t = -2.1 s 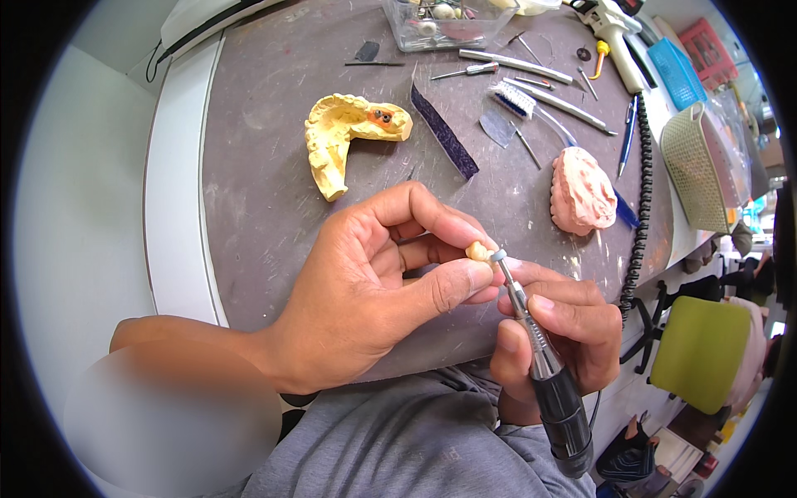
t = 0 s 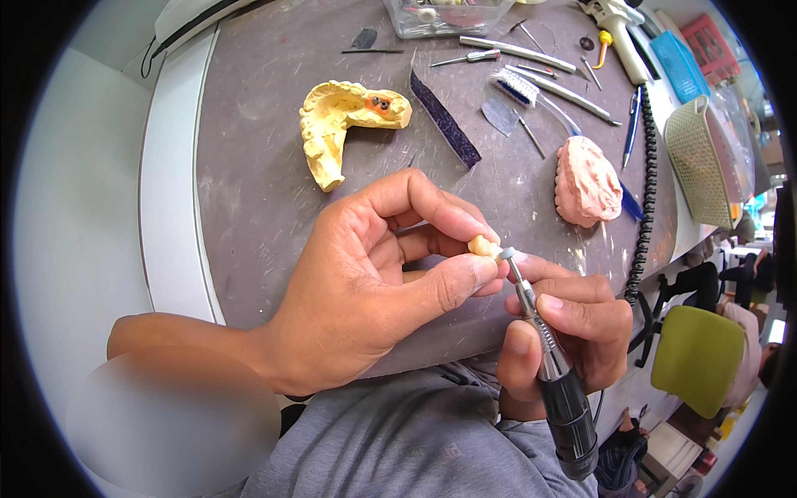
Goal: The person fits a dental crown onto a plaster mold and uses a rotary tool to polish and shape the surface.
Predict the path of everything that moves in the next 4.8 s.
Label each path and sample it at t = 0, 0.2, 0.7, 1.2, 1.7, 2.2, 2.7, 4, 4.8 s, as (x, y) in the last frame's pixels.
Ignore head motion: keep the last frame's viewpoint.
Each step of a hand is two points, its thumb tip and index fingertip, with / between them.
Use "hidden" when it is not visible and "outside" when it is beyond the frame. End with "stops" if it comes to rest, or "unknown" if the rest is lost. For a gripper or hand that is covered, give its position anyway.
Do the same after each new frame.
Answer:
right hand: (488, 326)/(549, 302) (489, 326)/(550, 302) (478, 317)/(544, 292) (477, 313)/(539, 289) (476, 312)/(540, 289) (483, 312)/(550, 290) (477, 316)/(538, 290) (477, 315)/(540, 292) (483, 318)/(554, 289)

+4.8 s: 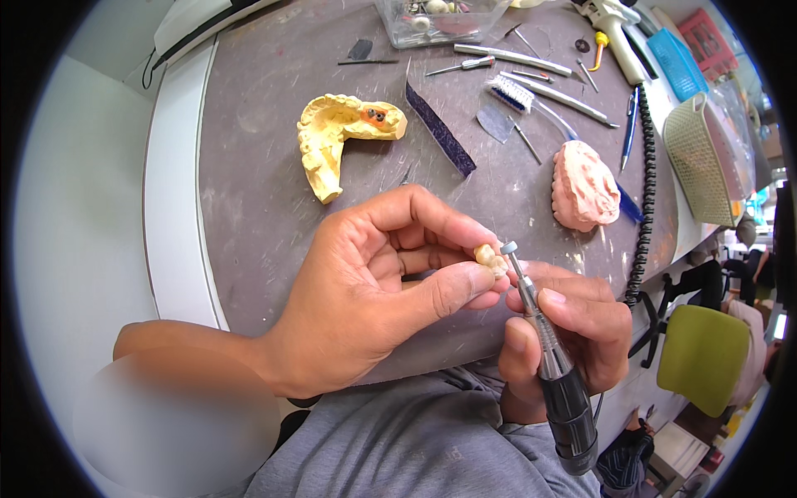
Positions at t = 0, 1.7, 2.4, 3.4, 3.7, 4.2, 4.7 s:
small ivory dental crown: (491, 259) (483, 257) (486, 256) (483, 252) (486, 254) (485, 256) (469, 274)
black and silver rotary handpiece: (557, 370) (548, 375) (589, 363) (560, 377) (565, 370) (561, 370) (642, 358)
right hand: (480, 324)/(549, 296) (472, 316)/(532, 299) (531, 319)/(584, 292) (497, 325)/(550, 300) (505, 319)/(561, 292) (495, 318)/(551, 295) (612, 314)/(622, 294)

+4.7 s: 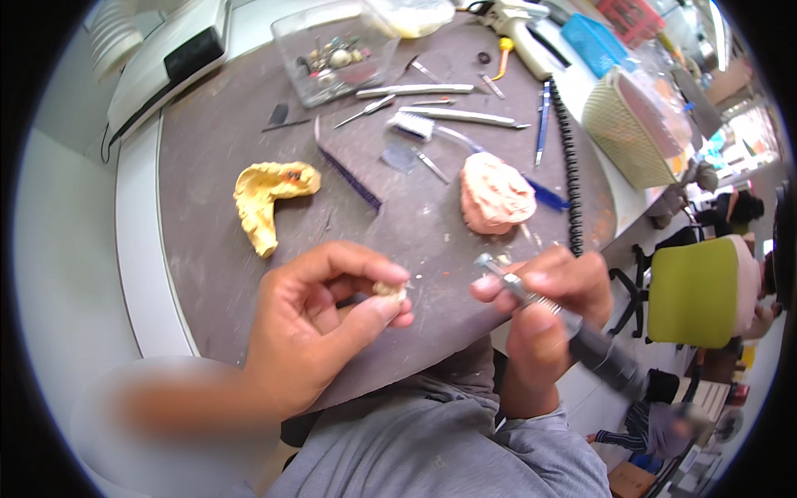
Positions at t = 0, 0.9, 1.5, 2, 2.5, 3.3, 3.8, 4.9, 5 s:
small ivory dental crown: (390, 291) (280, 198) (214, 135) (276, 161) (289, 139) (326, 125) (326, 169) hidden hidden
black and silver rotary handpiece: (579, 334) (521, 118) (531, 110) (527, 119) stops
yellow plaster dental mold: (265, 195) (265, 195) (265, 195) (265, 195) (265, 195) (248, 183) (255, 190) (289, 177) (287, 177)
left hand: (393, 303)/(394, 268) (288, 276)/(273, 254) (217, 150)/(226, 127) (272, 177)/(258, 118) (303, 211)/(266, 119) (267, 186)/(270, 130) (298, 210)/(278, 131) (315, 223)/(286, 126) (315, 225)/(284, 124)
right hand: (533, 300)/(542, 280) (539, 155)/(543, 128) (551, 149)/(561, 121) (463, 145)/(453, 119) (295, 131)/(297, 118) (339, 118)/(320, 123) (334, 162)/(327, 146) (317, 175)/(327, 134) (316, 176)/(326, 136)

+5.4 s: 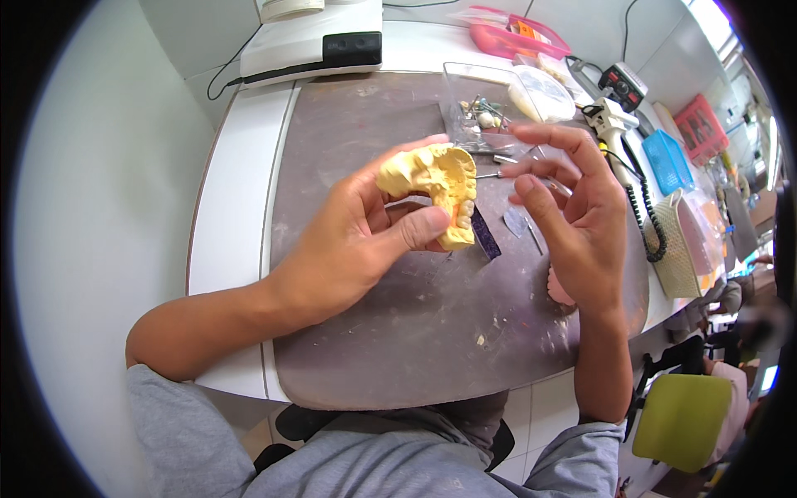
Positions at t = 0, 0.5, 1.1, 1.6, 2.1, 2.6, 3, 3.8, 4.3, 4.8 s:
small ivory dental crown: (466, 214) (473, 181) (484, 215) (483, 219) hidden hidden hidden hidden hidden hidden
yellow plaster dental mold: (437, 187) (474, 189) (469, 225) (466, 225) (451, 224) (499, 317) (472, 283) (493, 293) (486, 325) (470, 339)
left hand: (454, 211)/(455, 158) (433, 187)/(458, 167) (469, 256)/(468, 197) (466, 254)/(462, 194) (434, 217)/(437, 173) (494, 316)/(495, 249) (455, 283)/(468, 237) (493, 293)/(507, 248) (491, 323)/(498, 264) (469, 342)/(490, 287)
right hand: (514, 184)/(518, 136) (493, 216)/(509, 192) (479, 265)/(499, 190) (476, 263)/(485, 214) outside (542, 401)/(536, 395) (554, 299)/(566, 294) (590, 291)/(586, 301) (642, 331)/(637, 348) (639, 308)/(633, 307)

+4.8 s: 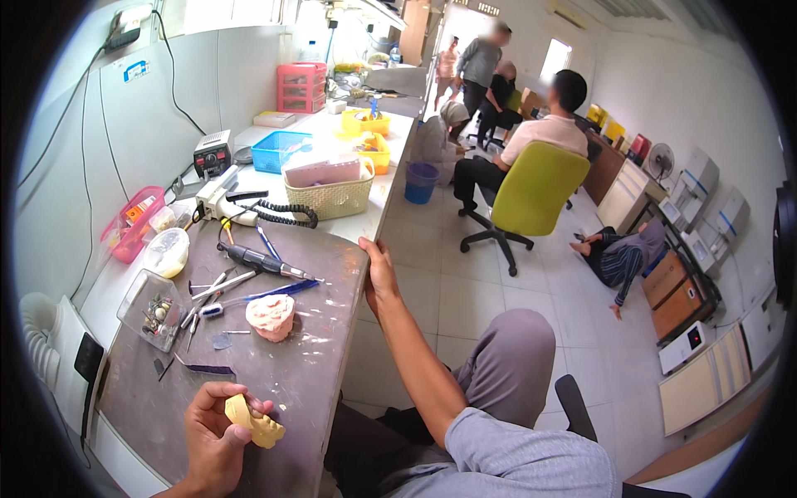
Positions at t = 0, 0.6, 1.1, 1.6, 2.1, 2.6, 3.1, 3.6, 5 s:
yellow plaster dental mold: (254, 422) (244, 421) (232, 420) (225, 409) (235, 411) (241, 419) (211, 405) (210, 442) (228, 413)
left hand: (245, 426)/(238, 391) (226, 421)/(232, 387) (210, 410)/(224, 385) (208, 414)/(229, 390) (210, 404)/(231, 381) (215, 419)/(222, 387) (229, 419)/(198, 397) (231, 465)/(203, 449) (314, 483)/(302, 482)
right hand: (360, 241)/(370, 239) (361, 243)/(373, 243) (362, 243)/(374, 244) (364, 249)/(373, 246) (406, 239)/(411, 216) (562, 291)/(567, 259) (533, 383)/(534, 371) (531, 375)/(534, 373) (489, 352)/(498, 357)

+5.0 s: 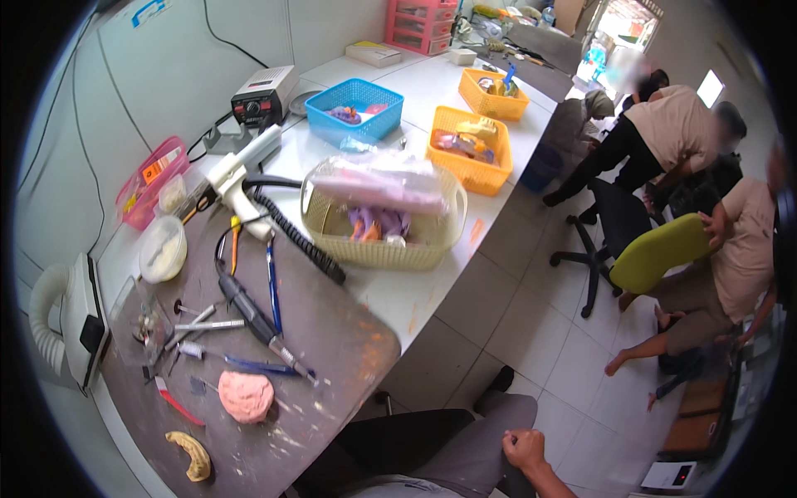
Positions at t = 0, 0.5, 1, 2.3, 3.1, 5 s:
yellow plaster dental mold: (192, 456) (192, 456) (192, 456) (192, 456) (192, 456) (159, 436)
pink plaster dental mold: (245, 396) (245, 396) (245, 396) (245, 396) (245, 396) (168, 418)
left hand: (277, 466)/(267, 460) (275, 467)/(272, 461) (269, 470)/(265, 465) outside unknown
right hand: (505, 434)/(510, 440) (504, 425)/(510, 431) (499, 432)/(506, 439) outside (374, 480)/(363, 487) (192, 438)/(153, 388)

